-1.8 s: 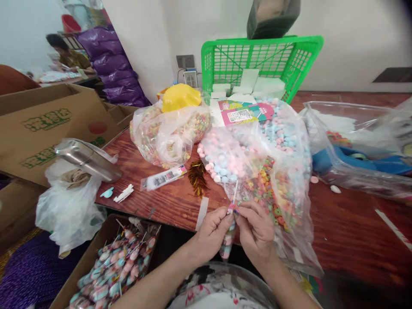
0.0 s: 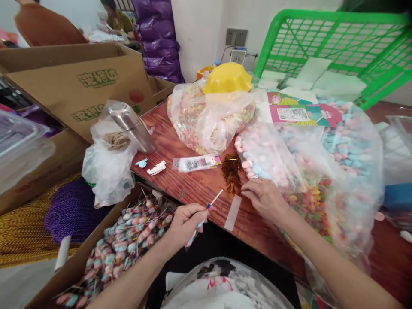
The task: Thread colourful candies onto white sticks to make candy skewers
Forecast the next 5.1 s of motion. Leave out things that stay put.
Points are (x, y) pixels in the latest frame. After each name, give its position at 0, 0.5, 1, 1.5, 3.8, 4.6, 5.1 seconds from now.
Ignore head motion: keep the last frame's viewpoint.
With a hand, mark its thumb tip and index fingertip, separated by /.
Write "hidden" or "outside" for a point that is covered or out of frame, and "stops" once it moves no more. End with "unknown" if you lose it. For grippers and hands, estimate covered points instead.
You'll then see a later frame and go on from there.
wrapped candy skewer: (200, 225) (207, 227) (231, 225) (244, 220) (225, 286) (183, 251) (116, 244)
gold twist tie: hidden (244, 178) (235, 208) (255, 221) hidden (179, 225) hidden
left hand: (209, 211)/(207, 224) (215, 209)/(218, 218) (241, 214)/(241, 227) (252, 213)/(247, 230) (235, 297)/(235, 279) (178, 238)/(187, 237) (115, 261)/(120, 232)
right hand: (245, 189)/(241, 192) (248, 187)/(243, 190) (250, 215)/(232, 208) (263, 223)/(262, 208) (253, 292)/(232, 303) (187, 223)/(183, 228) (114, 268)/(129, 271)

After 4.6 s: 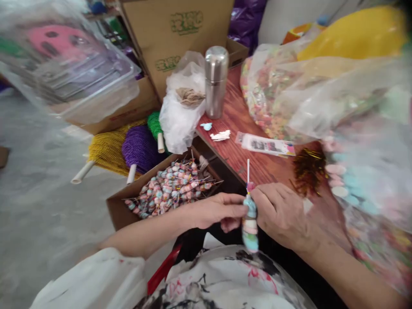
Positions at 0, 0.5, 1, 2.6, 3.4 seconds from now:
wrapped candy skewer: (250, 221) (181, 183) hidden hidden hidden
left hand: (254, 208)/(251, 210) (182, 196)/(184, 176) (189, 192)/(185, 172) (193, 181)/(192, 165) (179, 215)/(174, 196)
right hand: (258, 197)/(250, 200) (178, 201)/(187, 209) (188, 180)/(185, 170) (206, 179)/(206, 175) (207, 180)/(208, 176)

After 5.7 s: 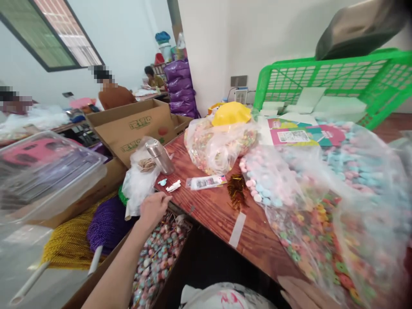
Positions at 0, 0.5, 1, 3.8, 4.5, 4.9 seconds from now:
large clear bag of pastel candies and fruit rings: (325, 196) (325, 196) (325, 196) (305, 192) (309, 192) (309, 192)

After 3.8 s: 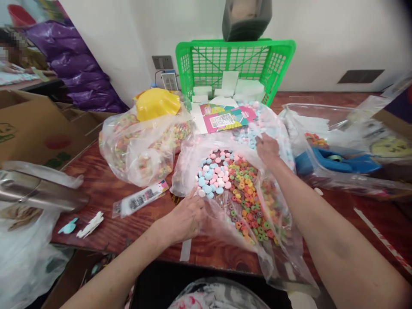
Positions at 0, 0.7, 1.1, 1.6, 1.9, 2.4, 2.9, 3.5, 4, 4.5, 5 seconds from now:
bunch of white sticks: hidden (242, 197) (241, 188) (250, 187) (240, 195) (244, 201) (239, 207) (247, 206) (252, 210) (247, 216) (246, 218)
single white skewer stick: hidden hidden hidden (235, 185) (228, 200) (228, 203) (227, 210) (236, 211) (233, 204) (230, 209) (231, 214)
round blue candy: hidden hidden hidden hidden (210, 184) (212, 188) (222, 190) (231, 201) (233, 204) (230, 209) (231, 214)
left hand: (195, 220)/(201, 223) (205, 201)/(209, 199) (209, 192)/(210, 193) (211, 194)/(218, 189) (212, 186)/(209, 183) (216, 191)/(214, 185) (221, 196)/(222, 189) (225, 206)/(230, 202) (214, 200)/(213, 204) (222, 198)/(225, 192) (221, 209)/(223, 200)
right hand: (252, 136)/(255, 138) (228, 198)/(221, 193) (230, 194)/(223, 187) (232, 196)/(232, 198) (230, 204)/(228, 201) (235, 211)/(226, 206) (231, 217)/(225, 218) (235, 216)/(229, 213) (242, 218)/(237, 217) (242, 226)/(236, 226) (243, 227)/(239, 230)

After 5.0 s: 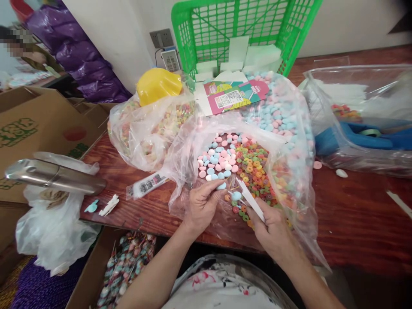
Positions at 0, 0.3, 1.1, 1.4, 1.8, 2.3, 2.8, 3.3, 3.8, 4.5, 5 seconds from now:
bunch of white sticks: (252, 201) (262, 204) (328, 208) (312, 209) (268, 222) (261, 228) (270, 220) (278, 207) (281, 210) (260, 219) (253, 220)
single white skewer stick: (236, 197) (238, 200) (293, 195) (279, 195) (247, 209) (240, 209) (247, 209) (247, 196) (250, 198) (241, 203) (235, 205)
round blue candy: (236, 197) (235, 196) (295, 200) (281, 201) (253, 214) (248, 215) (251, 213) (255, 203) (258, 205) (250, 210) (245, 212)
round blue candy: (221, 185) (227, 187) (292, 193) (278, 194) (248, 210) (244, 212) (246, 208) (252, 200) (255, 202) (247, 208) (242, 210)
green candy ring: hidden hidden hidden hidden (232, 190) (227, 199) (237, 199) (249, 198) (251, 198) (243, 204) (238, 206)
round pale blue and white candy: hidden hidden hidden hidden hidden hidden hidden hidden (211, 171) (211, 185) (222, 189)
left hand: (225, 192)/(226, 182) (227, 193)/(233, 183) (229, 205)/(231, 205) (235, 201)/(236, 199) (237, 196)/(235, 194) (229, 205)/(230, 202) (236, 199)/(237, 198) (230, 187)/(233, 181) (212, 176)/(215, 172) (212, 188)/(217, 181) (225, 195)/(221, 184)
right hand: (249, 210)/(244, 212) (247, 212)/(240, 210) (294, 209)/(291, 207) (285, 212)/(281, 211) (265, 228)/(256, 227) (274, 237)/(253, 224) (261, 227)/(252, 225) (258, 214)/(253, 206) (261, 215)/(255, 208) (261, 222)/(251, 218) (260, 229)/(245, 221)

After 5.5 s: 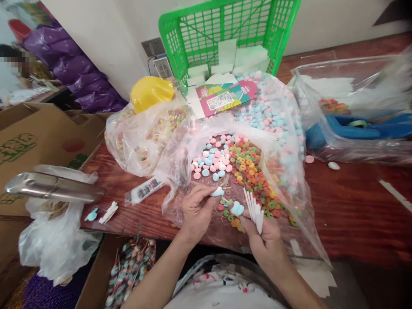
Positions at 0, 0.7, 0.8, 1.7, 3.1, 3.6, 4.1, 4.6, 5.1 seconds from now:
bunch of white sticks: (256, 212) (253, 207) (253, 206) (313, 222) (313, 210) (274, 232) (269, 234) (265, 226) (271, 229)
single white skewer stick: (232, 204) (229, 199) (230, 200) (277, 205) (286, 201) (250, 216) (247, 220) (249, 217) (250, 217)
round blue candy: (239, 209) (235, 204) (235, 204) (280, 213) (292, 211) (260, 226) (257, 227) (257, 224) (260, 225)
round blue candy: (236, 207) (232, 202) (231, 201) (278, 209) (289, 207) (256, 222) (253, 225) (253, 221) (257, 222)
green candy ring: (230, 203) (227, 197) (232, 198) (277, 205) (287, 203) (252, 219) (248, 222) hidden hidden
round pale blue and white candy: (218, 191) (219, 186) (221, 188) (276, 196) (283, 196) (247, 212) (242, 215) (243, 211) (246, 213)
red candy ring: hidden hidden hidden hidden hidden (228, 201) (233, 206) (237, 204) (231, 199)
left hand: (218, 196)/(221, 189) (221, 192)/(223, 177) (225, 196)/(227, 181) (224, 221)/(226, 224) (230, 222)/(233, 220) (228, 202)/(225, 198) (228, 203)/(226, 201) (237, 202)/(236, 199) (230, 200)/(229, 191)
right hand: (245, 220)/(240, 226) (239, 213)/(233, 218) (238, 214)/(233, 219) (278, 220)/(278, 224) (291, 220)/(297, 237) (267, 239)/(266, 249) (263, 239)/(257, 242) (262, 231)/(263, 243) (265, 233)/(271, 248)

